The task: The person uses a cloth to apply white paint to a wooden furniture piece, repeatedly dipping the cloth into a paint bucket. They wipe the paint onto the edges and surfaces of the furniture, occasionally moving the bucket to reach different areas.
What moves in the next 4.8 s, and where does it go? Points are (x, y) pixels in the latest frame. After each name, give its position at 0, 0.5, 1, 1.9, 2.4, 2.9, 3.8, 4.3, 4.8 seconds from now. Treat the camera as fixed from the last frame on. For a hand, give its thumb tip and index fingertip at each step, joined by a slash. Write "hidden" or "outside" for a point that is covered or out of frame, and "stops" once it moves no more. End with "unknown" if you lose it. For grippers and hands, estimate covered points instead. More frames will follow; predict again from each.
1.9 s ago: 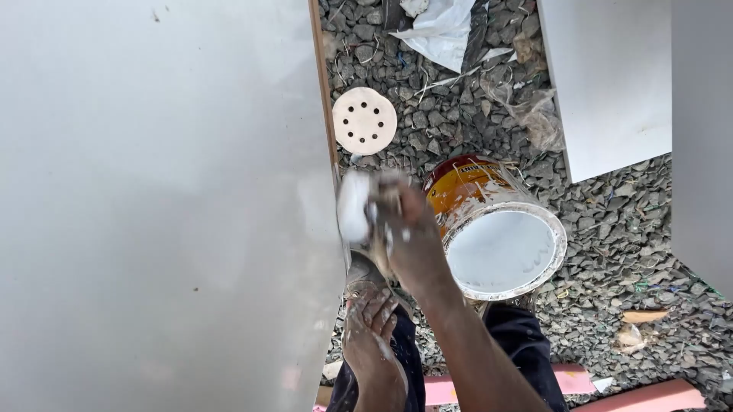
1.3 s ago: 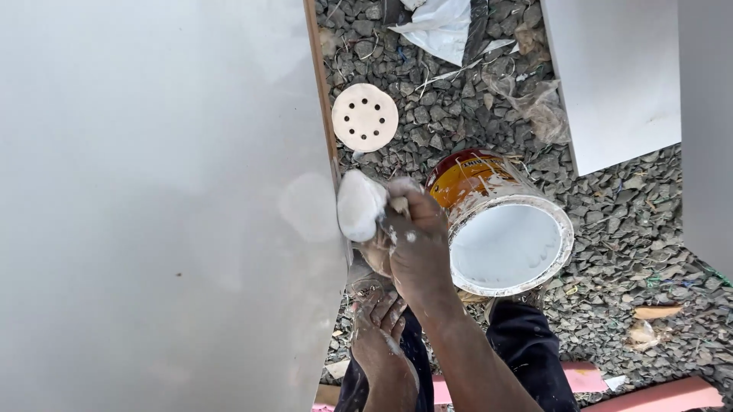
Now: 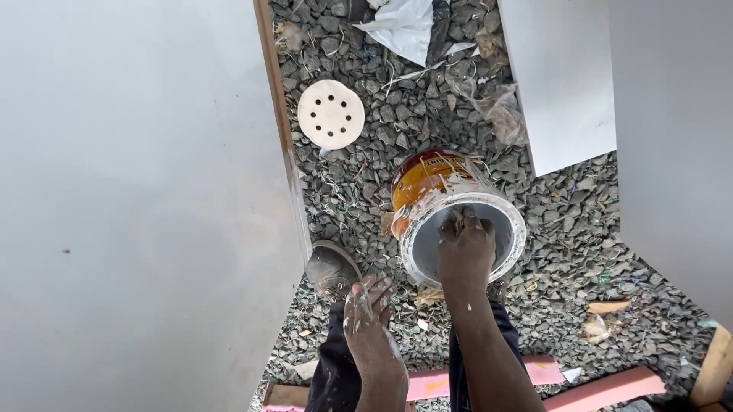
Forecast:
paint-soaked cloth pad: (460, 217) (450, 234) (444, 253) (306, 163) (293, 77) (298, 96) (530, 200) (540, 118) (475, 139)
orange paint bucket: (458, 222) (458, 222) (458, 222) (458, 222) (458, 222) (458, 222) (453, 220) (465, 188) (468, 111)
left hand: (357, 290)/(367, 277) (366, 291)/(378, 277) (370, 291)/(387, 274) (340, 264)/(331, 247) (326, 270)/(345, 256) (334, 292)/(358, 278) (378, 280)/(397, 265) (414, 281)/(403, 259) (422, 250)/(422, 231)
right hand: (450, 232)/(467, 207) (476, 232)/(462, 233) (468, 246)/(441, 224) (325, 163)/(309, 151) (308, 66)/(297, 56) (315, 89)/(312, 64) (534, 224)/(552, 198) (577, 123)/(565, 111) (487, 142)/(497, 123)

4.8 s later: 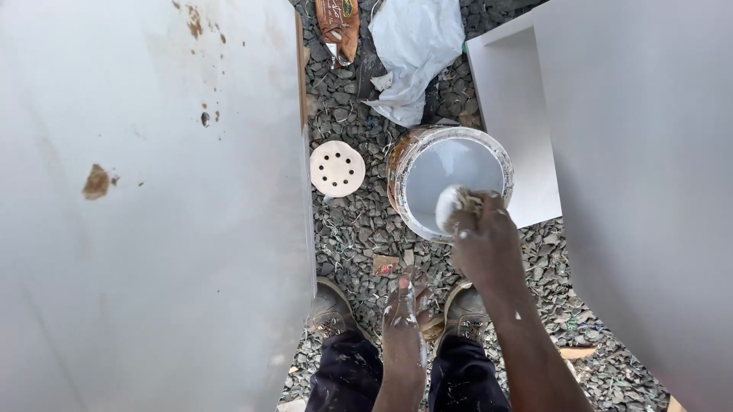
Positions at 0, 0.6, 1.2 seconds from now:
paint-soaked cloth pad: (455, 208) (442, 167) (424, 194)
left hand: (410, 292)/(411, 276) (396, 282)/(410, 269) (400, 284)/(406, 266)
right hand: (463, 212)/(471, 197) (442, 180)/(438, 168) (434, 176)/(429, 179)

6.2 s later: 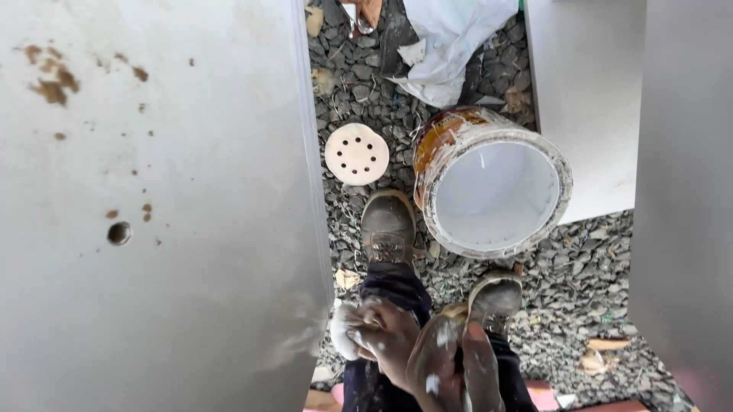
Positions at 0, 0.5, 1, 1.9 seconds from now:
paint-soaked cloth pad: (347, 331) (492, 184) (494, 165) (489, 222)
right hand: (353, 322)/(350, 320) (489, 204)/(504, 177) (497, 186)/(489, 184) (501, 187)/(491, 189)

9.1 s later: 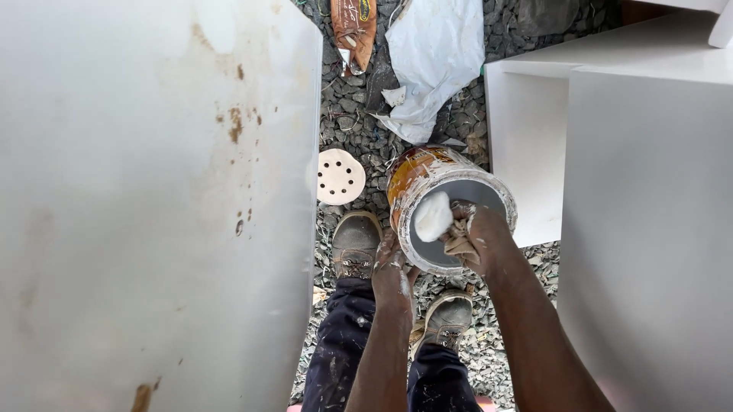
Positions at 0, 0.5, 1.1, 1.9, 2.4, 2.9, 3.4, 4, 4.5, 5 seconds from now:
paint-soaked cloth pad: (438, 220) (452, 305) outside hidden hidden hidden hidden hidden hidden hidden
left hand: (397, 248)/(391, 231) (420, 401)/outside outside unknown
right hand: (456, 216)/(449, 219) (484, 304)/(449, 285) outside unknown

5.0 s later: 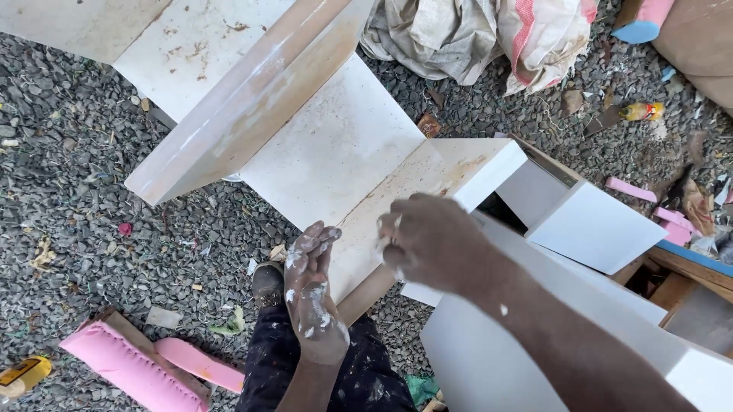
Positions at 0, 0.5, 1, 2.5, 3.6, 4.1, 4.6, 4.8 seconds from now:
paint-soaked cloth pad: (389, 243) (379, 298) (380, 294) (365, 364) (409, 330) (358, 336) (316, 347) (293, 331)
orange paint bucket: (422, 260) (422, 260) (422, 260) (422, 260) (408, 262) (328, 287) (294, 293) (294, 293)
left hand: (314, 303)/(325, 273) (295, 307)/(279, 285) (298, 320)/(298, 309) (248, 387)/(253, 370) (376, 282)/(374, 273) (312, 326)/(298, 313) (255, 364)/(250, 350) (270, 356)/(271, 345)
right hand: (389, 248)/(392, 239) (393, 312)/(402, 283) (391, 304)/(390, 288) (380, 379)/(379, 361) (415, 336)/(399, 326) (374, 335)/(362, 326) (334, 335)/(324, 335) (294, 332)/(306, 318)

